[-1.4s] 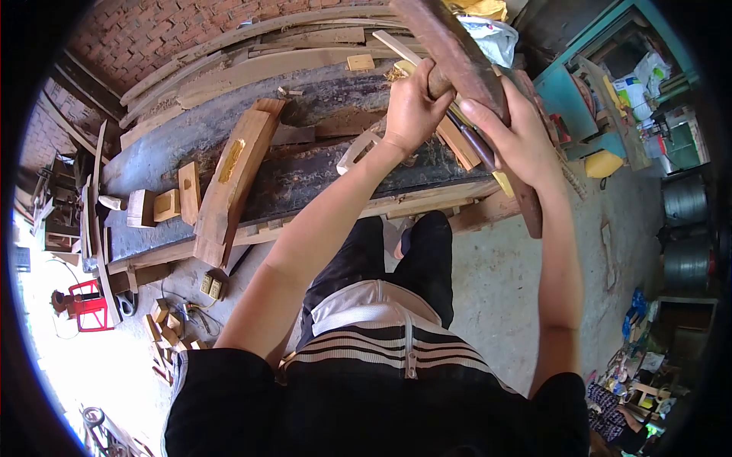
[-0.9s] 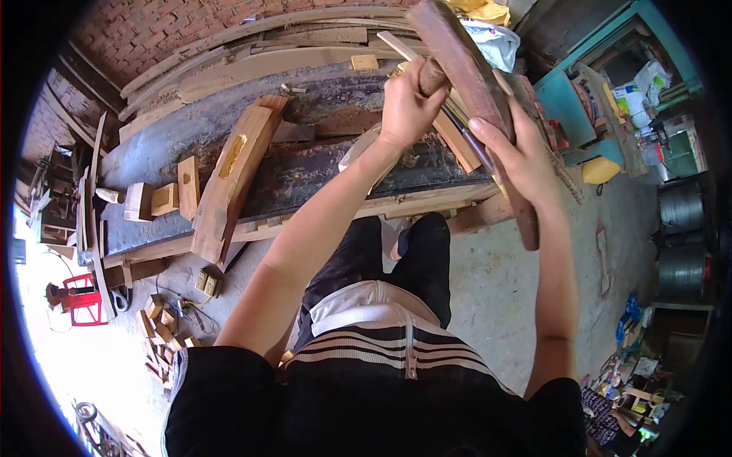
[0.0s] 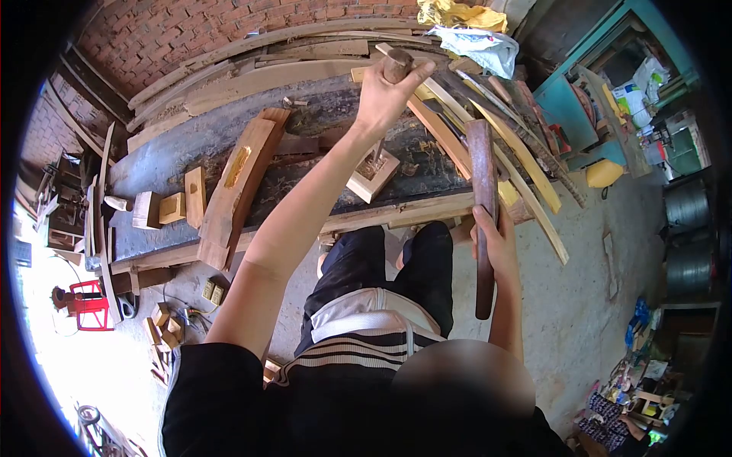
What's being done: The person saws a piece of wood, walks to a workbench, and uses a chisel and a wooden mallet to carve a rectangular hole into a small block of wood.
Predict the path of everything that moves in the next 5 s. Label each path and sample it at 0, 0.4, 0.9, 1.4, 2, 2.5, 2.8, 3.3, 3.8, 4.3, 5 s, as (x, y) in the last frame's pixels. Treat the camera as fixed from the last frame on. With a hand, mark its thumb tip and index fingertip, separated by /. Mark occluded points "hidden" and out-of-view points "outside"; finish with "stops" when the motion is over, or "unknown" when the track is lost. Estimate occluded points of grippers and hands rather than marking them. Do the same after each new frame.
long dark wooden mallet: (485, 200) (489, 201) (542, 153) (475, 147) (506, 175) (491, 186) (548, 144) (574, 162) (481, 159) (477, 188) (461, 193)
wooden-handled chisel: (391, 82) (417, 104) (454, 153) (435, 133) (381, 95) (370, 93) (427, 117) (450, 149) (444, 152) (379, 87) (392, 95)
left hand: (433, 68)/(418, 78) (455, 104)/(438, 101) (468, 158)/(461, 147) (458, 135)/(452, 126) (412, 94)/(406, 107) (399, 84)/(391, 106) (449, 118)/(445, 120) (466, 156)/(462, 149) (463, 157)/(457, 146) (406, 81)/(394, 94) (431, 93)/(417, 103)
right hand: (478, 206)/(477, 208) (481, 208)/(481, 211) (510, 191)/(518, 170) (469, 190)/(483, 164) (496, 192)/(492, 188) (483, 201)/(484, 196) (523, 183)/(519, 163) (515, 202)/(531, 171) (475, 193)/(501, 159) (465, 204)/(489, 174) (460, 205)/(466, 193)

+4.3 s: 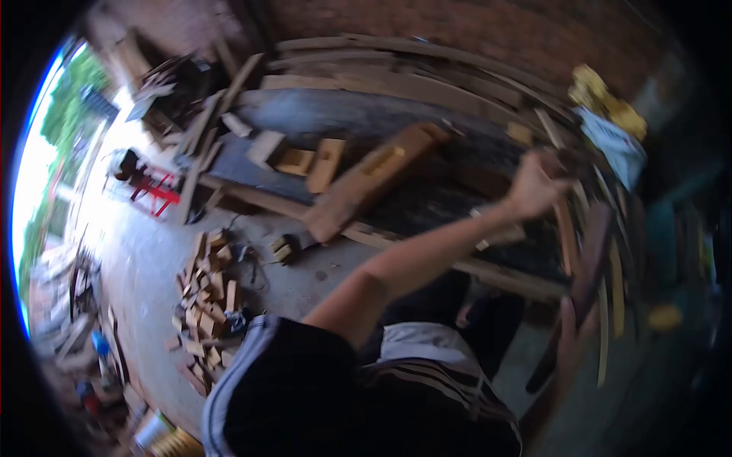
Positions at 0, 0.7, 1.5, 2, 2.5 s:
long dark wooden mallet: (583, 291) (568, 288) (598, 268) (632, 249) (660, 253)
wooden-handled chisel: (555, 169) (562, 182) (568, 201) (580, 240) (580, 241)
left hand: (578, 177)/(562, 181) (591, 197)/(576, 198) (593, 217)/(583, 212) (587, 250)/(588, 240) (586, 255)/(588, 245)
right hand: (570, 301)/(595, 283) (565, 298)/(569, 290) (597, 285)/(599, 273) (609, 288)/(620, 278) (622, 280)/(631, 267)

